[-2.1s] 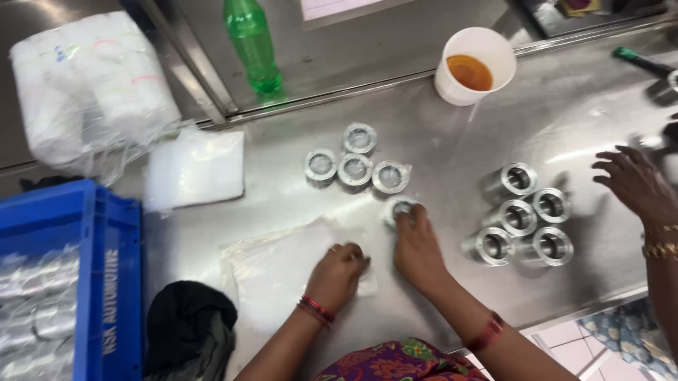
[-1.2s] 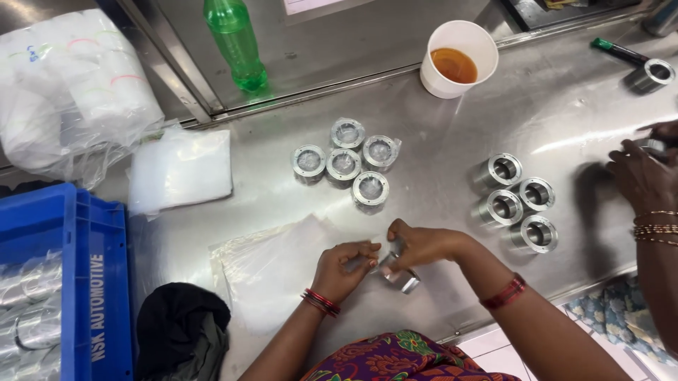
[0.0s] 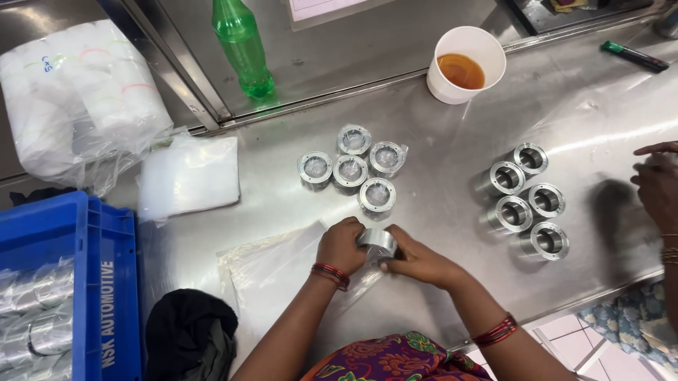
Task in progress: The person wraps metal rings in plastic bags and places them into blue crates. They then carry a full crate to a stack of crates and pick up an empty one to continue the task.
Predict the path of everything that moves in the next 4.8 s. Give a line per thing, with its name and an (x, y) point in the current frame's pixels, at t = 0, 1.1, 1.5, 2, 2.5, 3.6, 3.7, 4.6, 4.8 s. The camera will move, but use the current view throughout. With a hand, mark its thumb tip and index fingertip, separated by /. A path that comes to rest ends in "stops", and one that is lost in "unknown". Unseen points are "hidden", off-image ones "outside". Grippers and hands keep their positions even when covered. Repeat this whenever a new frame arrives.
metal ring: (377, 196) (377, 196) (377, 196) (377, 196) (377, 196) (310, 196) stops
metal ring: (377, 242) (345, 195) stops
metal ring: (513, 214) (454, 255) (393, 276) (384, 260) (383, 251) (359, 160) stops
metal ring: (506, 177) (506, 177) (506, 177) (506, 177) (506, 177) (506, 177) (506, 177) (378, 257) (380, 252)
clear plastic bag: (377, 196) (377, 196) (377, 196) (377, 196) (377, 196) (310, 196) (309, 200) (309, 200) hidden
left hand: (364, 246)/(362, 239) (372, 269)/(375, 267) (377, 273)/(376, 268) (370, 257)/(371, 249) (376, 260)/(366, 254) (302, 206)/(294, 188) (318, 245)/(315, 238) (368, 258)/(368, 252) (376, 247)/(378, 245)
right hand: (383, 258)/(385, 242) (441, 279)/(461, 234) (403, 277)/(402, 255) (372, 266)/(376, 254) (379, 263)/(386, 254) (375, 215)/(380, 165) (419, 208)/(439, 181) (396, 246)/(398, 232) (396, 271)/(388, 234)

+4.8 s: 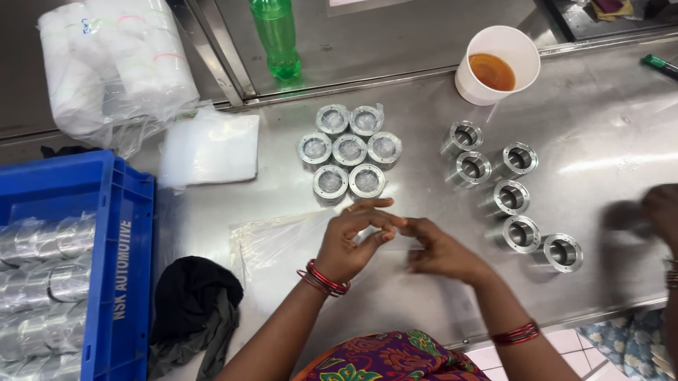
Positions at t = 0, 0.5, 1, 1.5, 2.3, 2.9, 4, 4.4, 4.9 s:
metal ring: (396, 239) (380, 239) (416, 210) (400, 186) stops
metal ring: (472, 166) (472, 166) (472, 166) (433, 212) (398, 241) (382, 238) (430, 206) stops
metal ring: (512, 197) (512, 197) (512, 197) (512, 197) (512, 197) (512, 197) (459, 235) (405, 274) (393, 259)
left hand: (393, 235)/(394, 233) (374, 245)/(372, 232) (357, 253)/(363, 252) (373, 246)/(375, 246) (384, 242)/(379, 243) (370, 247)/(371, 231) (367, 248)/(370, 249) (375, 270)/(372, 264) (376, 256)/(378, 249)
right hand: (406, 263)/(402, 226) (387, 247)/(388, 233) (423, 231)/(421, 210) (422, 228)/(442, 187) (404, 255)/(395, 214) (388, 250)/(390, 239) (452, 249)/(470, 217) (409, 279)/(411, 250) (381, 260)/(377, 249)

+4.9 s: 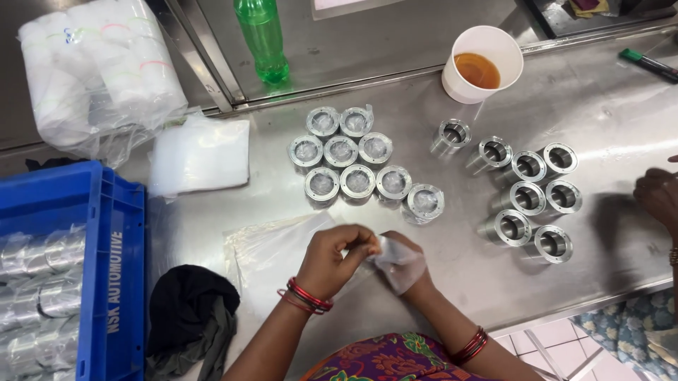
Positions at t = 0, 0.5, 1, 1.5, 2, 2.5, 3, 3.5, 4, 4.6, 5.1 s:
metal ring: (390, 254) (385, 239) (370, 148) stops
metal ring: (454, 133) (454, 133) (454, 133) (432, 162) (407, 219) (424, 252) (433, 279) (394, 278) (386, 265) (421, 248) (365, 218)
metal ring: (528, 198) (528, 198) (528, 198) (528, 198) (528, 198) (528, 198) (528, 198) (528, 198) (528, 198) (528, 198) (452, 224)
left hand: (373, 251)/(374, 244) (377, 246)/(371, 238) (339, 236)/(335, 218) (352, 239)/(354, 228) (359, 235)/(360, 222) (374, 273)/(371, 267) (374, 269)/(373, 267) (396, 265)/(391, 261) (377, 274)/(371, 260) (364, 286)/(366, 275) (369, 278)/(368, 279)
right hand: (379, 256)/(374, 246) (384, 245)/(378, 240) (411, 165)/(396, 131) (427, 190)/(426, 148) (416, 249)/(399, 196) (412, 280)/(419, 235) (427, 303)/(423, 254) (386, 298)/(389, 247) (391, 286)/(392, 262) (429, 271)/(428, 246) (437, 243)/(466, 218)

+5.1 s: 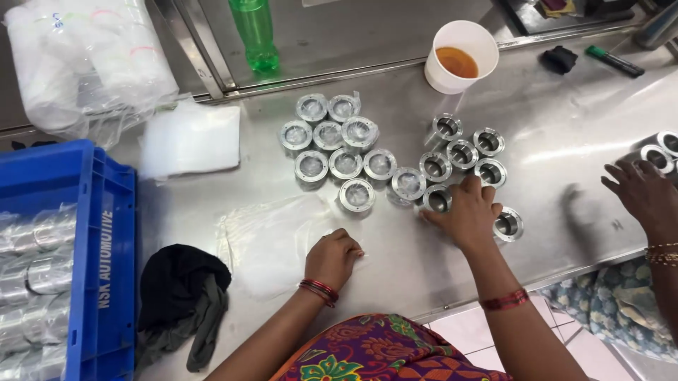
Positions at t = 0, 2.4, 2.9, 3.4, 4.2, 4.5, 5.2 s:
metal ring: (438, 200) (385, 203) (393, 202) stops
metal ring: (479, 218) (479, 218) (479, 218) (456, 221) (423, 263) (376, 272) (378, 259)
right hand: (423, 218)/(450, 194) (385, 228)/(411, 185) (455, 263)/(507, 240) (435, 238)/(482, 220) (417, 283)/(420, 242) (403, 265)/(404, 244) (387, 260)/(387, 249)

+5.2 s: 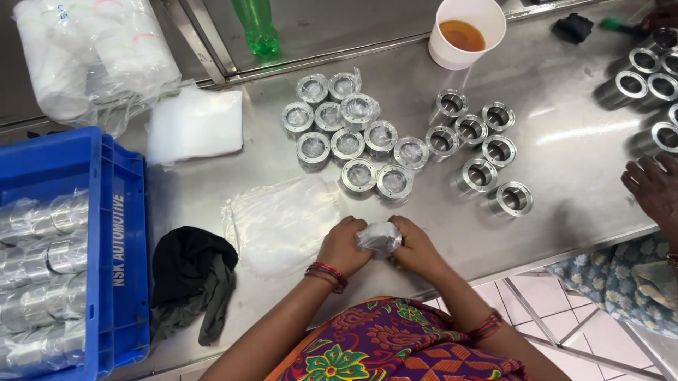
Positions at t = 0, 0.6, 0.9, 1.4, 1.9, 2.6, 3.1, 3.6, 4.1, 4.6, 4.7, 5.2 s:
metal ring: (378, 238) (380, 231) (387, 181) (388, 150) stops
metal ring: (442, 140) (442, 140) (442, 140) (441, 144) (397, 241) (384, 236) (430, 222) (431, 180) stops
metal ring: (480, 175) (480, 175) (480, 175) (480, 175) (480, 175) (480, 175) (480, 175) (469, 187) (400, 241) (374, 235) (375, 235) (431, 222)
left hand: (373, 249)/(368, 231) (376, 242)/(364, 233) (372, 219)/(352, 192) (362, 233)/(357, 225) (373, 244)/(370, 240) (377, 251)/(371, 217) (351, 227)/(352, 212) (352, 224)/(351, 223) (385, 244)/(382, 240) (369, 246)/(367, 220) (366, 240)/(366, 222) (348, 239)/(352, 226)
right hand: (388, 240)/(388, 230) (378, 229)/(376, 230) (381, 200)/(379, 183) (441, 166)/(432, 135) (411, 258)/(398, 226) (385, 241)/(396, 229) (422, 235)/(436, 225) (451, 193)/(481, 167) (403, 227)/(407, 222) (381, 239)/(387, 228) (383, 243)/(387, 229) (419, 245)/(434, 228)

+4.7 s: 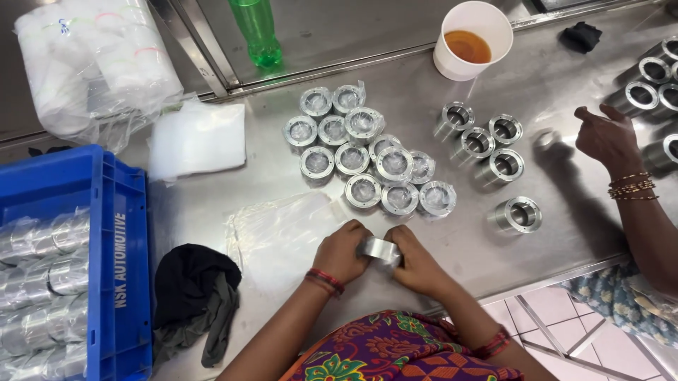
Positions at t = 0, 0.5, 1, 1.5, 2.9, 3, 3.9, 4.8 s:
metal ring: (379, 250) (437, 236) (460, 167) stops
metal ring: (522, 215) (522, 215) (483, 226) (397, 252) (422, 226) stops
metal ring: (506, 165) (506, 165) (506, 165) (506, 165) (498, 168) (494, 186) (362, 267) (339, 250)
clear plastic bag: hidden hidden hidden hidden (364, 274) (368, 280) (359, 261) (318, 261)
left hand: (369, 255)/(370, 236) (352, 254)/(355, 241) (364, 246)/(362, 247) (376, 250)/(377, 248) (358, 259)/(360, 260) (368, 272)/(367, 270) (356, 252)/(355, 251) (321, 265)/(321, 262)
right hand: (387, 258)/(391, 244) (424, 259)/(440, 242) (477, 241)/(497, 206) (408, 261)/(403, 242) (480, 186)/(511, 147) (474, 200)/(508, 160) (378, 277)/(381, 256) (343, 246)/(349, 225)

